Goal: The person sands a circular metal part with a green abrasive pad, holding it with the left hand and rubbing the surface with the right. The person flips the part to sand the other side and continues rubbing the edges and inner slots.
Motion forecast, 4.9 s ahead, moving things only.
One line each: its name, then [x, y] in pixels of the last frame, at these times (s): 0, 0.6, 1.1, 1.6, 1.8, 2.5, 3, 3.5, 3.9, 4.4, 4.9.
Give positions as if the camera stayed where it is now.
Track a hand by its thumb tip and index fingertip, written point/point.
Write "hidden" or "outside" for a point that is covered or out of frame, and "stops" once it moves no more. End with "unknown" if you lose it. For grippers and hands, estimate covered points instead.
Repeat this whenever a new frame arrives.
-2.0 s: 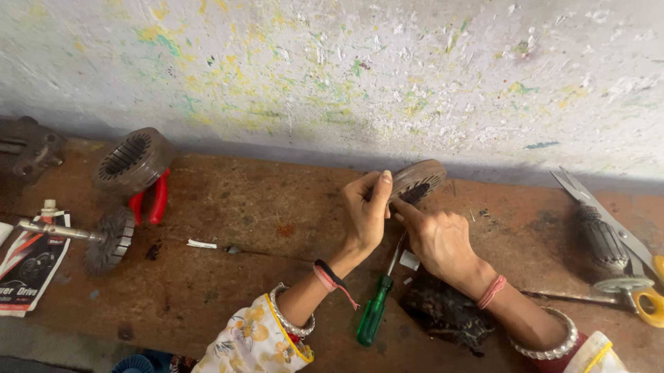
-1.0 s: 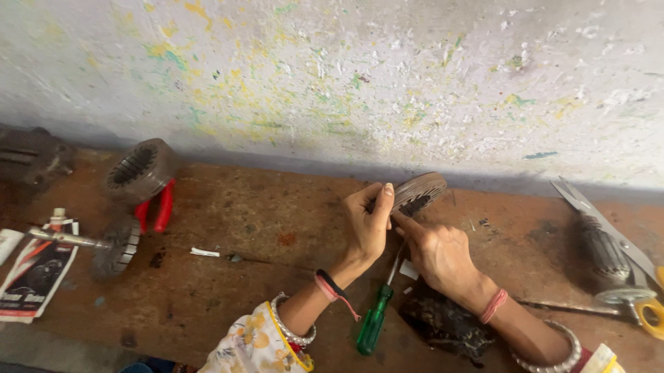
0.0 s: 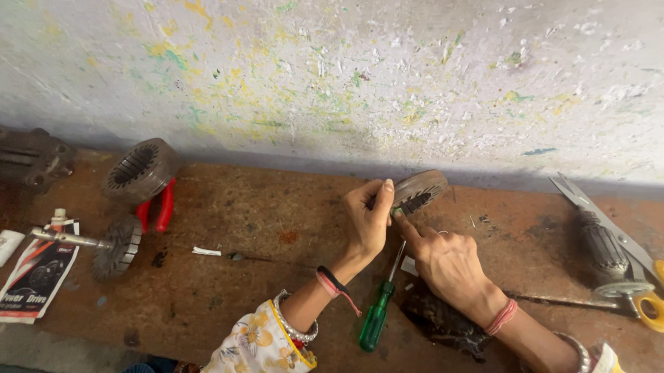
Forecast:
left hand: [387, 182]/[390, 210] [387, 181]/[389, 209] [387, 182]/[390, 210] [388, 181]/[389, 210] [387, 180]/[389, 210] [387, 180]/[391, 208] [391, 181]/[391, 210] [392, 177]/[395, 204] [424, 312]/[402, 271] [398, 211]/[382, 190] [398, 180]/[384, 162]
right hand: [425, 241]/[396, 205] [418, 240]/[396, 204] [403, 234]/[396, 207] [402, 231]/[395, 208] [403, 229]/[398, 208] [405, 231]/[400, 209] [404, 232]/[400, 210] [405, 230]/[398, 207] stops

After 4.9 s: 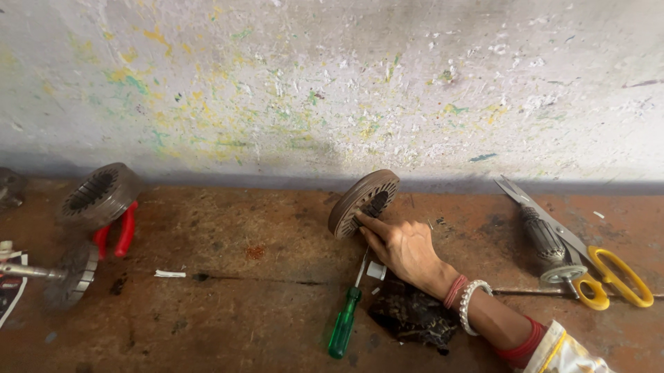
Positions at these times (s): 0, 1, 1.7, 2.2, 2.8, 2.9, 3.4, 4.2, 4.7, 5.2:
left hand: [354, 188]/[342, 172] outside [351, 208]/[346, 185] [349, 206]/[350, 217] [352, 206]/[353, 215] stops
right hand: [366, 233]/[360, 210] [366, 234]/[358, 211] [365, 237]/[355, 212] [364, 234]/[354, 215] [363, 237]/[357, 222] [359, 235]/[354, 223] [365, 236]/[358, 224] [367, 236]/[360, 224] [364, 232]/[363, 227] [362, 234]/[358, 225]

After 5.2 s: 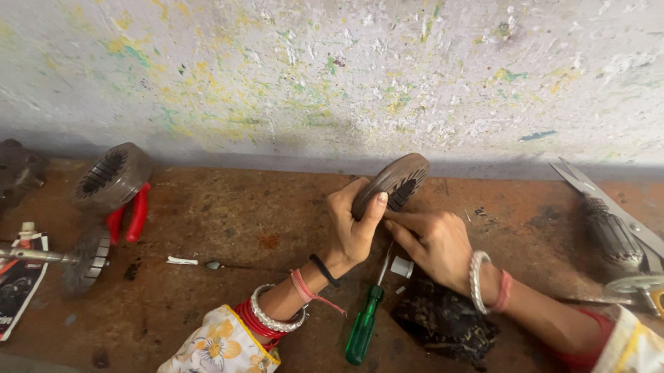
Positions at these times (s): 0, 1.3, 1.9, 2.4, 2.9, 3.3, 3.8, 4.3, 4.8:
slotted circular metal stator ring: [392, 186] [393, 188] [407, 177] [392, 179] [400, 182] stops
left hand: [383, 192]/[382, 200] [384, 203]/[369, 188] [393, 198]/[385, 190] [386, 191]/[374, 169] [397, 191]/[386, 166] [395, 193]/[382, 171] [393, 191]/[383, 173] [394, 193]/[382, 173] [397, 196]/[387, 177]
right hand: [392, 224]/[386, 213] [405, 209]/[400, 194] [406, 207]/[404, 192] [390, 216]/[387, 201] [396, 221]/[391, 210] [398, 222]/[393, 209] [397, 216]/[394, 206] [398, 219]/[391, 208] [399, 223]/[395, 212]

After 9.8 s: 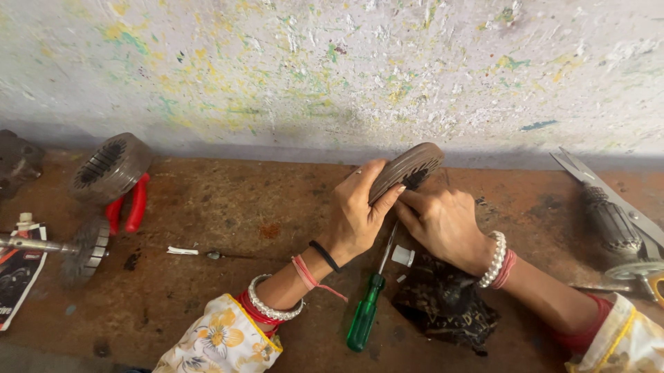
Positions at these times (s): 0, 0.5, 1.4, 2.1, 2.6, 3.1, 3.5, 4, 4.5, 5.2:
right hand: [400, 209]/[401, 201] [400, 209]/[392, 199] [404, 211]/[398, 196] [406, 216]/[397, 197] [404, 210]/[400, 197] [405, 208]/[397, 197] [400, 214]/[394, 195] [402, 208]/[400, 195] [407, 206]/[403, 188] [411, 204]/[405, 181]

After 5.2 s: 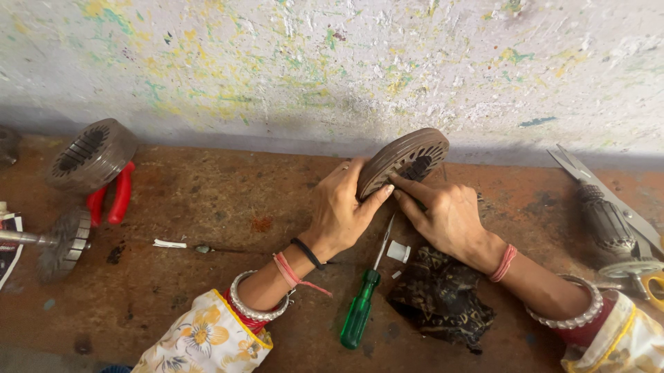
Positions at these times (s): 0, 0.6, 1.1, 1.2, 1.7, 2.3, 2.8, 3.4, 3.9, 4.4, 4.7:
green abrasive pad: [392, 179] [395, 181] [397, 181] [398, 181] [387, 186] [383, 191] [388, 186] [381, 190] [381, 190] [383, 190] [399, 179]
left hand: [390, 186]/[375, 166] [386, 186]/[371, 158] [381, 201]/[374, 177] [382, 204]/[371, 185] [381, 201]/[374, 183] [379, 198]/[374, 185] [380, 199]/[372, 189] stops
right hand: [402, 196]/[396, 174] [403, 193]/[398, 171] [404, 193]/[397, 171] [403, 194]/[397, 170] [400, 199]/[392, 183] [393, 201]/[386, 184] [396, 193]/[391, 182] [392, 199]/[386, 185] [393, 202]/[388, 189] [394, 202]/[389, 189] [407, 191]/[401, 172]

